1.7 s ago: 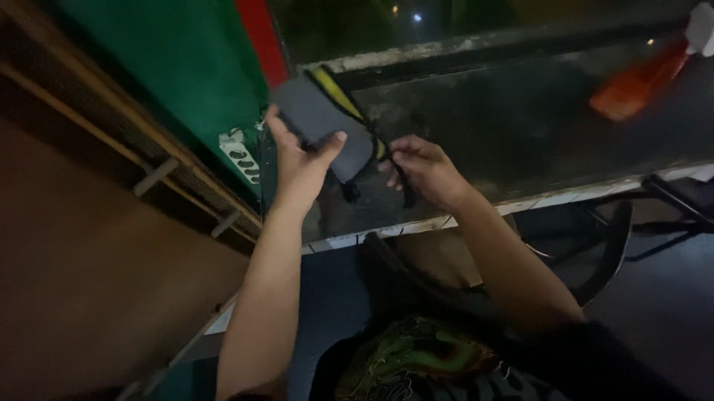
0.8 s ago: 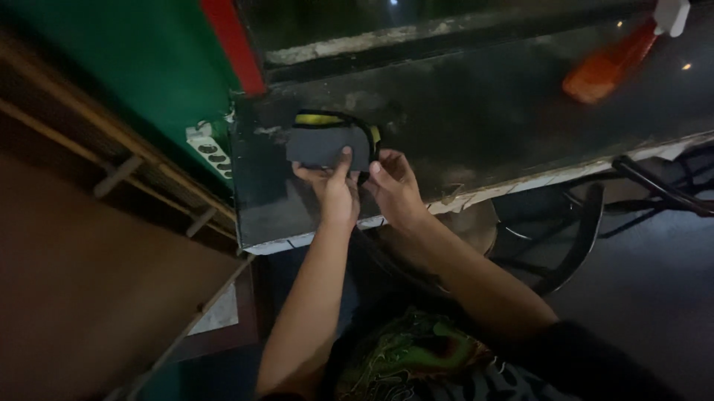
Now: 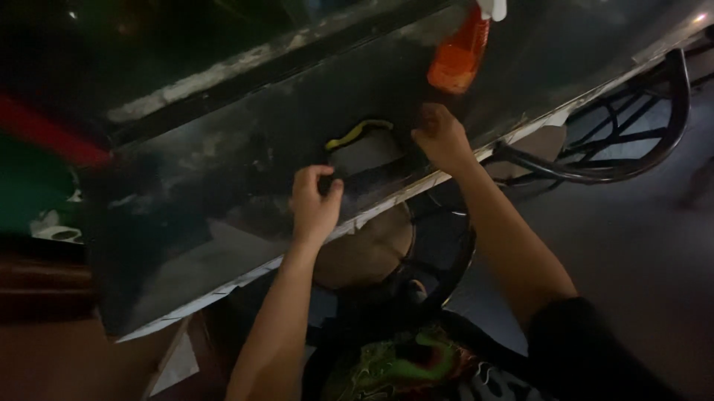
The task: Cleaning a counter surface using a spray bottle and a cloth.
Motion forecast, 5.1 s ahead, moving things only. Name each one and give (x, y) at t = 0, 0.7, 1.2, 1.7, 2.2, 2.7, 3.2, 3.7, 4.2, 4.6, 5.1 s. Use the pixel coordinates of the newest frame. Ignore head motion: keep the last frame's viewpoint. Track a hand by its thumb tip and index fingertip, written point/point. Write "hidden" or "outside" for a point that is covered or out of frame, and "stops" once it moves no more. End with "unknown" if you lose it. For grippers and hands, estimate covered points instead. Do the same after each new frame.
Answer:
gray and yellow cloth: (364, 153) (412, 155) (246, 195) (102, 272) (245, 141) (332, 177) (190, 215) (185, 181) (370, 109) (400, 91) (406, 110)
left hand: (337, 177)/(326, 168) (419, 162)/(396, 144) (255, 206)/(231, 189) (127, 285)/(81, 269) (243, 166)/(236, 135) (337, 200)/(328, 180) (204, 239)/(206, 250) (198, 203)/(197, 210) (367, 125)/(365, 95) (396, 115)/(387, 100) (397, 116)/(391, 108)
right hand: (414, 130)/(425, 104) (419, 162)/(416, 131) (255, 192)/(235, 174) (121, 277)/(89, 261) (247, 144)/(248, 124) (339, 206)/(327, 165) (205, 233)/(178, 202) (221, 204)/(188, 172) (375, 132)/(377, 92) (399, 117)/(403, 73) (442, 96)/(458, 74)

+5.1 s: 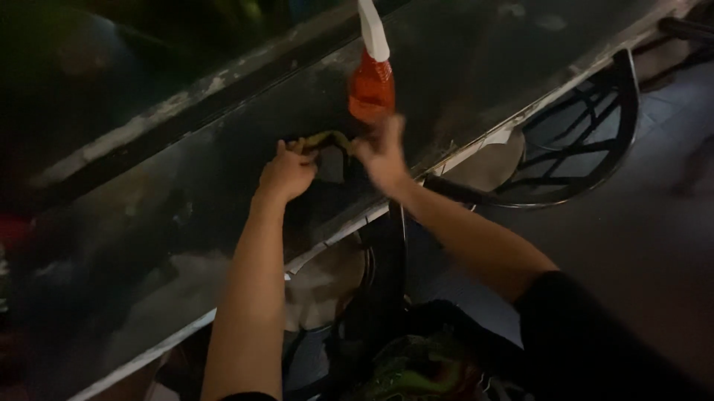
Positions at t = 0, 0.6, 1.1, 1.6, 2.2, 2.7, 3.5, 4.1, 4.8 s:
gray and yellow cloth: (325, 158) (310, 212) (332, 184) (362, 165) (372, 149) (385, 141) (450, 96) (392, 41) (413, 73)
orange spray bottle with white trigger: (373, 81) (447, 169) (455, 257) (519, 224) (607, 108) (558, 11) (552, 14) stops
left hand: (312, 168)/(311, 156) (312, 230)/(309, 213) (345, 208)/(322, 178) (365, 185)/(351, 158) (376, 161)/(360, 151) (395, 154)/(375, 140) (470, 137)/(451, 112) (400, 65)/(389, 45) (420, 106)/(420, 76)
right hand: (356, 143)/(372, 118) (435, 141)/(443, 107) (436, 219)/(441, 192) (498, 182)/(501, 162) (594, 72)/(576, 60) outside (491, 106)/(479, 76) (392, 62)/(390, 29) (427, 90)/(418, 55)

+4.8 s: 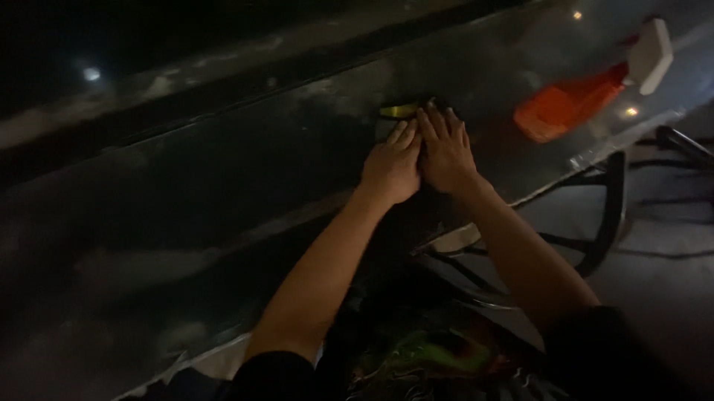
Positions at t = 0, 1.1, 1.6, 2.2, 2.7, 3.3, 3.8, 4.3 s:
gray and yellow cloth: (411, 128) (301, 223) (331, 204) (403, 149) (429, 119) (447, 143) (368, 181) (298, 222)
left hand: (411, 169)/(417, 134) (330, 265)/(302, 219) (340, 240)/(328, 203) (393, 175)/(395, 157) (425, 146)/(422, 129) (447, 170)/(446, 147) (376, 212)/(363, 188) (306, 254)/(296, 239)
right hand: (422, 151)/(419, 109) (327, 249)/(299, 209) (347, 225)/(337, 183) (411, 162)/(405, 128) (442, 135)/(431, 103) (453, 154)/(443, 127) (390, 192)/(370, 158) (323, 238)/(294, 196)

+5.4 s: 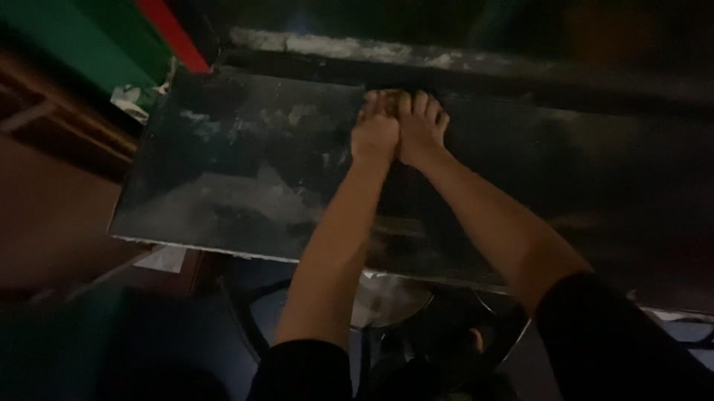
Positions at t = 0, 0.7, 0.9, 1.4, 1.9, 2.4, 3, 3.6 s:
gray and yellow cloth: (394, 108) (345, 114) (435, 120) (577, 251) (373, 181) (388, 180) (594, 237) (343, 197)
left hand: (389, 133)/(388, 113) (332, 139)/(327, 141) (417, 151)/(414, 145) (558, 282)/(549, 279) (361, 210)/(357, 211) (368, 196)/(374, 190) (562, 263)/(558, 263) (335, 225)/(328, 221)
right hand: (398, 152)/(408, 97) (361, 149)/(353, 110) (444, 157)/(443, 119) (580, 283)/(585, 241) (393, 192)/(383, 171) (409, 196)/(403, 182) (587, 248)/(610, 223) (366, 208)/(357, 185)

